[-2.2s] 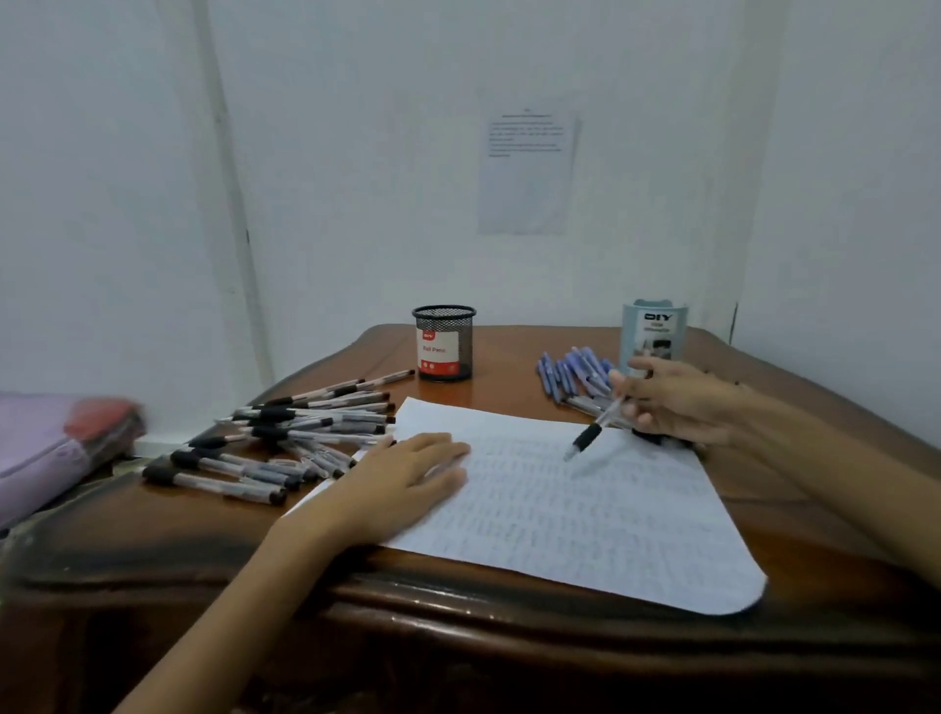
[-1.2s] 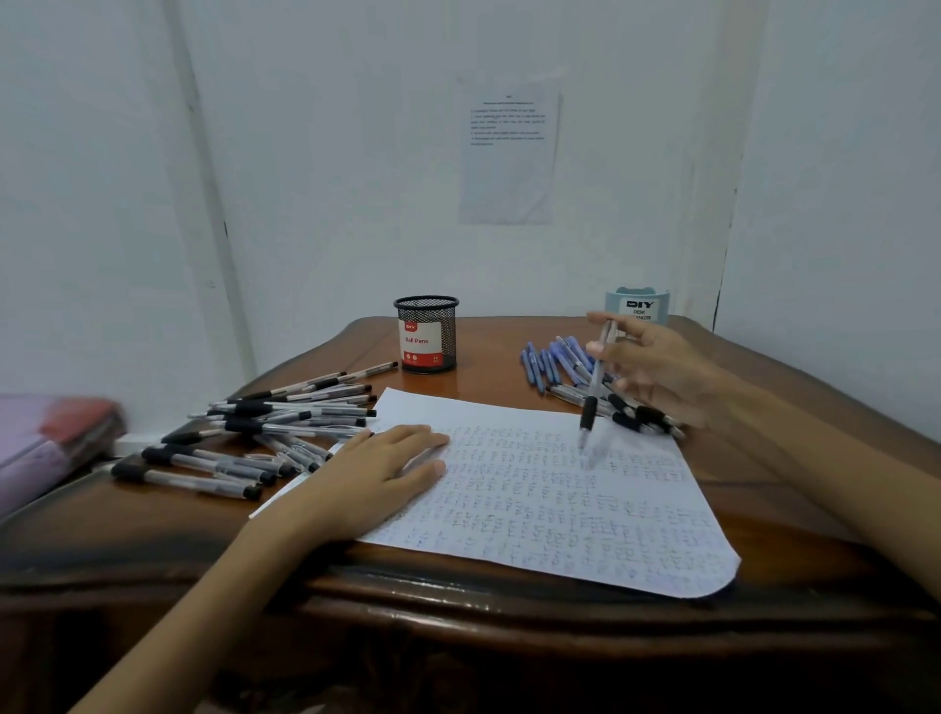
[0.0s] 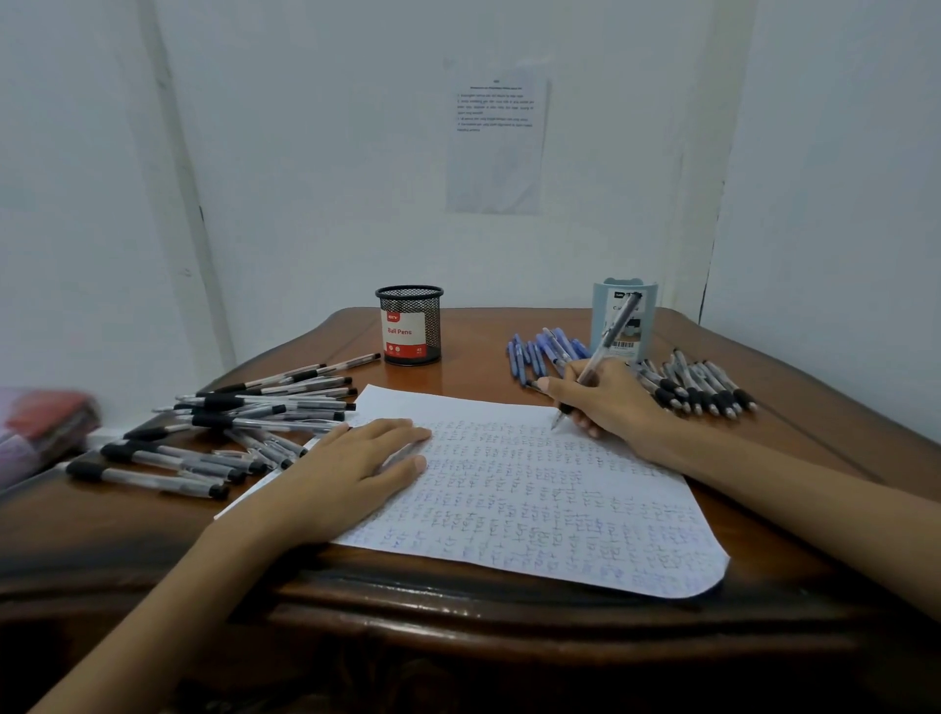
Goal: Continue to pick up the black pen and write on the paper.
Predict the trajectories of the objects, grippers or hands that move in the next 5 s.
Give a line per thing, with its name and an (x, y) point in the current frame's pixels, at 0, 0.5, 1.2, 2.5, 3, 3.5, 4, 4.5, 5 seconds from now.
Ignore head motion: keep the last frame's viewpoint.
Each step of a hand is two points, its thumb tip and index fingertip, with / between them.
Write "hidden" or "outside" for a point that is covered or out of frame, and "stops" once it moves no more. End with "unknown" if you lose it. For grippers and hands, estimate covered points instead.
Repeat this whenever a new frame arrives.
clear pen with black grip: (597, 359) (597, 359) (598, 356) (601, 372) (640, 358) hidden hidden hidden hidden
left hand: (428, 452)/(444, 418) (426, 450)/(443, 418) (426, 450)/(443, 418) (428, 452)/(444, 418) (426, 452)/(442, 418) (428, 452)/(441, 418) (282, 450)/(282, 401) (257, 467)/(268, 415) (263, 459)/(274, 413)
right hand: (538, 379)/(571, 400) (543, 384)/(572, 401) (547, 384)/(573, 398) (569, 336)/(549, 359) (623, 351)/(629, 365) (615, 338)/(610, 323) (313, 443)/(320, 428) (318, 436)/(313, 385) (394, 339)/(383, 349)

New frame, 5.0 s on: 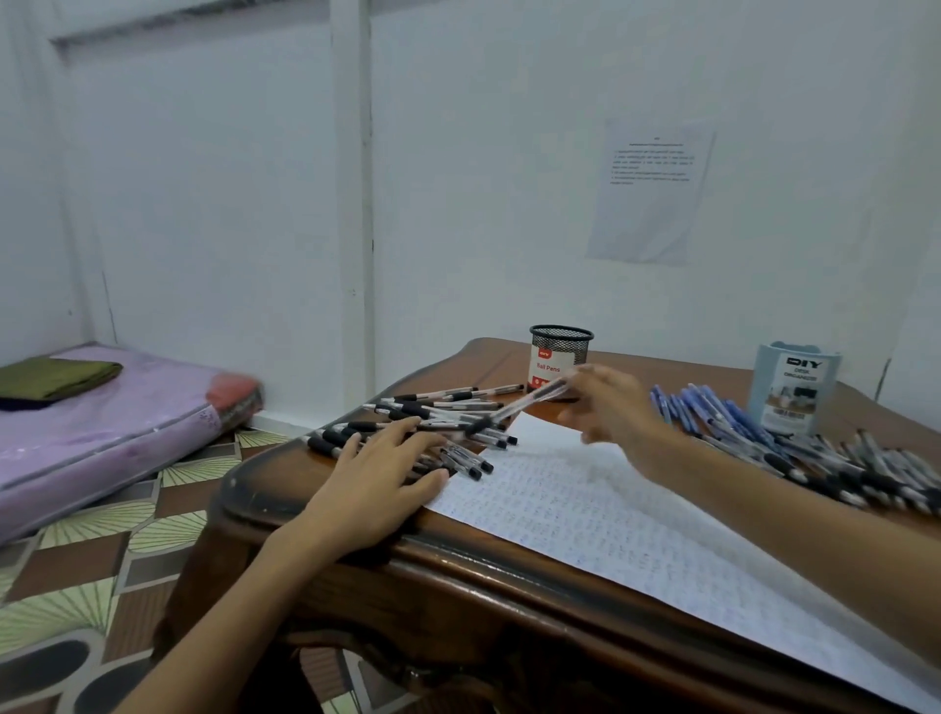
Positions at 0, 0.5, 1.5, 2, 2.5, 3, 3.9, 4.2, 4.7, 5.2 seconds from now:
clear pen with black grip: (512, 408) (755, 390) (775, 414) (774, 430) (777, 430) (780, 424) (782, 422) (791, 418) (804, 422) (794, 419)
left hand: (451, 464)/(455, 426) (639, 497)/(637, 459) (644, 503)/(644, 470) stops
right hand: (566, 377)/(553, 384) (746, 340)/(728, 337) (758, 393)/(738, 408) (700, 446)/(701, 441) (704, 437)/(753, 463) (721, 443)/(750, 460) (726, 443)/(756, 457) (717, 412)/(758, 450) (759, 374)/(759, 394) (757, 382)/(753, 400)

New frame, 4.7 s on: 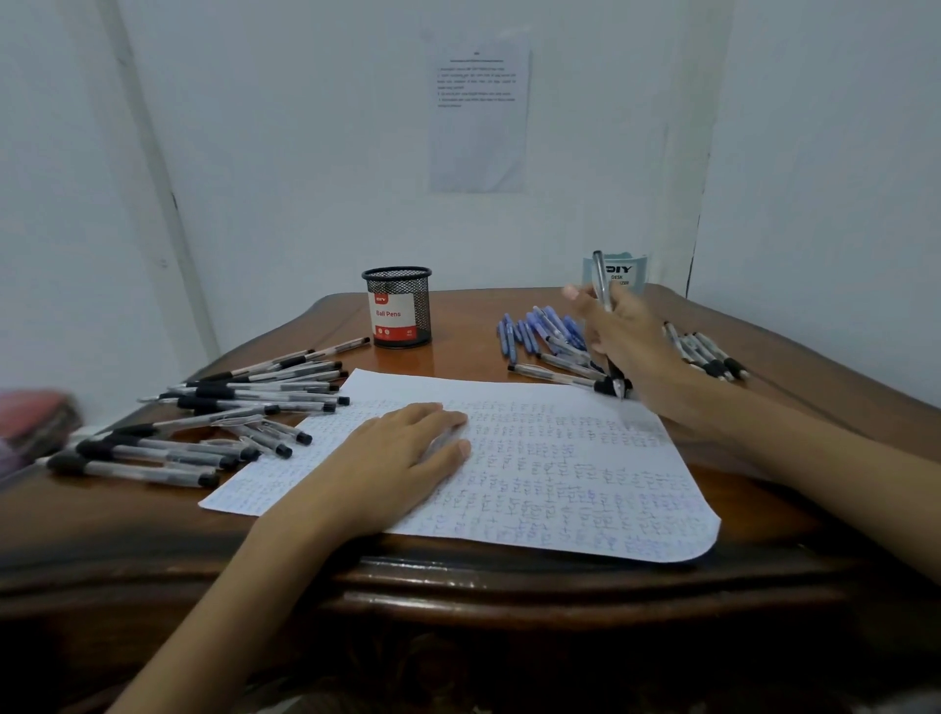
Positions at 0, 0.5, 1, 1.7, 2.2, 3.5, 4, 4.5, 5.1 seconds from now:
left hand: (473, 438)/(478, 403) (473, 436)/(478, 401) (471, 435)/(480, 401) (392, 378)/(408, 378) (218, 422)/(234, 399) (511, 421)/(523, 382) (503, 407)/(520, 385) stops
right hand: (568, 284)/(570, 304) (568, 292)/(568, 310) (632, 330)/(645, 315) (424, 397)/(406, 387) (316, 400)/(321, 395) (589, 290)/(592, 277) (585, 328)/(581, 322) (542, 344)/(577, 362) (554, 361)/(577, 365)

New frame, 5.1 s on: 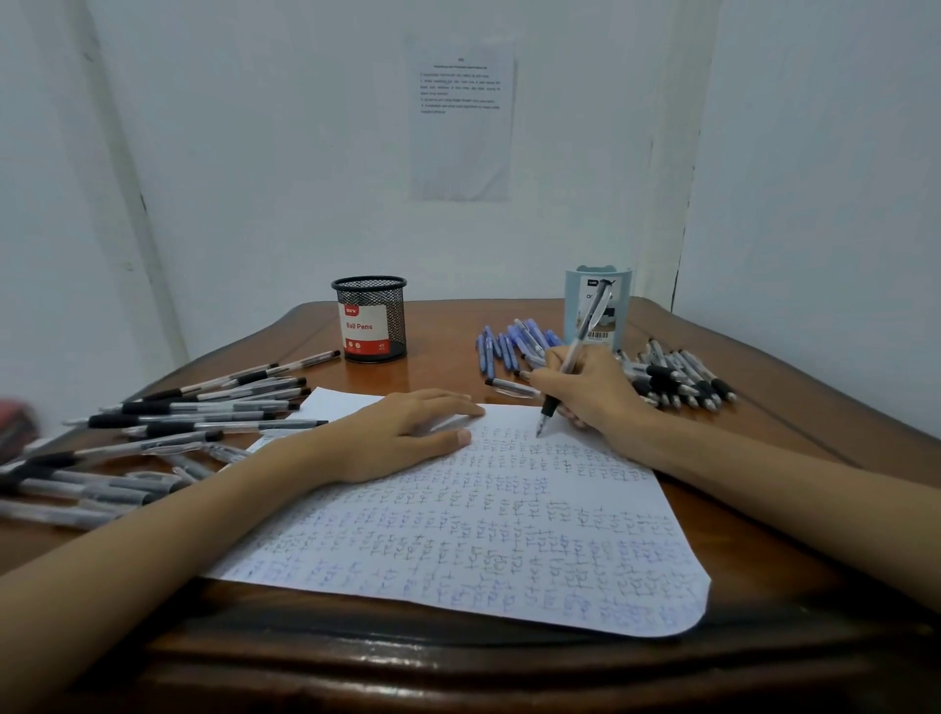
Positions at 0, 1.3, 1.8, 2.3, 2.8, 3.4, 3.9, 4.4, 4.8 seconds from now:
clear pen with black grip: (575, 356) (580, 349) (589, 335) (584, 352) (605, 324) hidden hidden hidden hidden
clear pen with black grip: hidden hidden hidden hidden hidden hidden hidden (297, 373) (568, 349)
left hand: (472, 433)/(494, 408) (473, 432)/(494, 407) (471, 430)/(493, 409) (471, 430)/(491, 409) (472, 429)/(492, 407) (461, 421)/(480, 404) (243, 372)/(255, 364) (143, 415)/(157, 389) (381, 384)/(391, 371)
right hand: (533, 381)/(556, 387) (539, 370)/(558, 382) (560, 302)/(563, 343) (550, 298)/(531, 325) (583, 279)/(570, 309) (609, 339)/(614, 321) (288, 384)/(281, 372) (318, 361)/(323, 357) (572, 287)/(574, 273)

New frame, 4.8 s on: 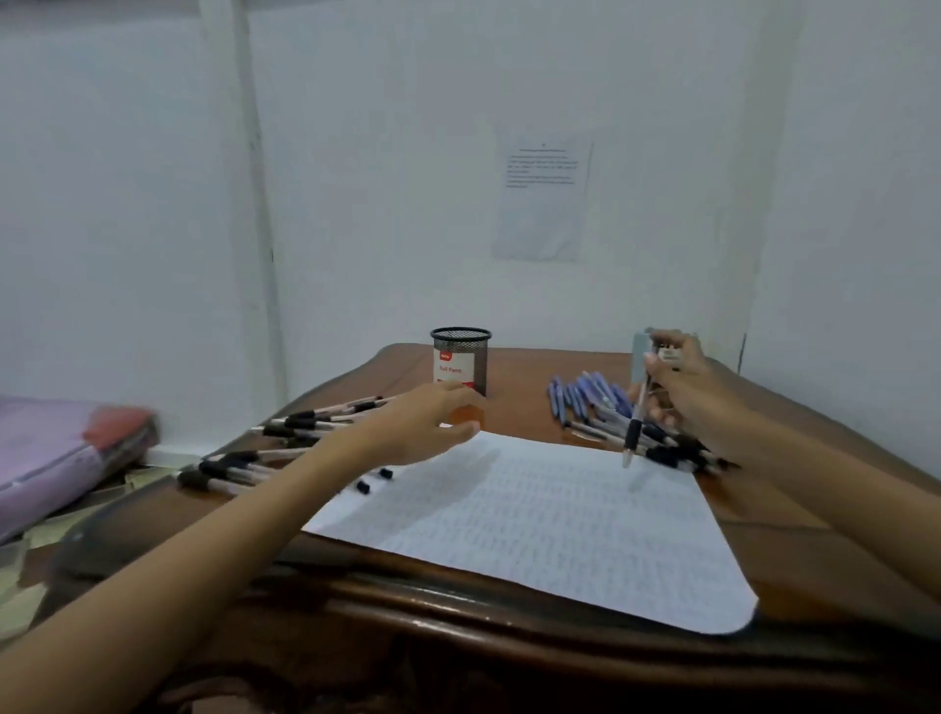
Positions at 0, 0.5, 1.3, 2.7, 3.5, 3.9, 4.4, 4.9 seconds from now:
clear pen with black grip: (640, 403) (657, 411) (671, 384) (659, 416) (664, 412) (665, 410) (677, 394) (662, 417)
left hand: (481, 420)/(487, 410) (585, 457)/(588, 437) (569, 452)/(563, 431) (571, 455)/(573, 432) stops
right hand: (645, 351)/(647, 338) (653, 363)/(648, 354) (657, 367)/(626, 386) (609, 437)/(636, 446) (614, 432)/(640, 442) (616, 432)/(641, 440) (614, 394)/(643, 411) (642, 372)/(613, 408)

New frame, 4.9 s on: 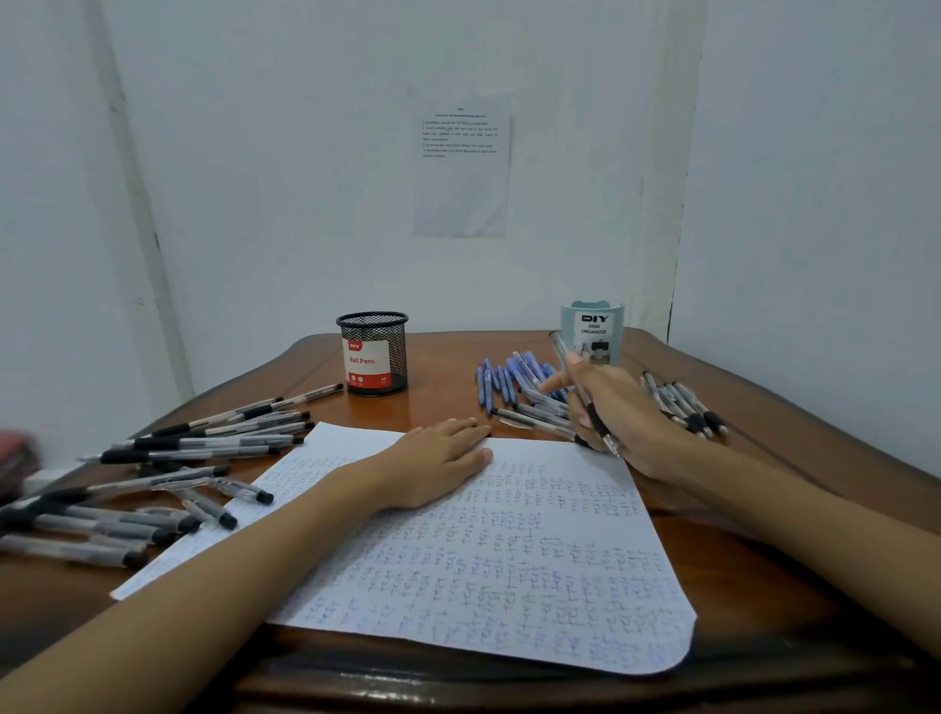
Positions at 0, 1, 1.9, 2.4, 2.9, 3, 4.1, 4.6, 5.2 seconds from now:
clear pen with black grip: (294, 400) (294, 400) (289, 400) (493, 297) (608, 411) (600, 410) (590, 407) (607, 402) (612, 399)
left hand: (493, 449)/(496, 422) (464, 394)/(466, 387) (208, 401)/(215, 394) (351, 366)/(363, 344) (474, 454)/(476, 436) (473, 453)/(478, 430) stops
right hand: (563, 349)/(535, 391) (558, 368)/(572, 356) (325, 380)/(319, 376) (511, 249)/(510, 277) (602, 358)/(614, 332) (592, 362)/(600, 341) (537, 400)/(539, 426) (549, 403)/(574, 433) (558, 402)/(576, 429)

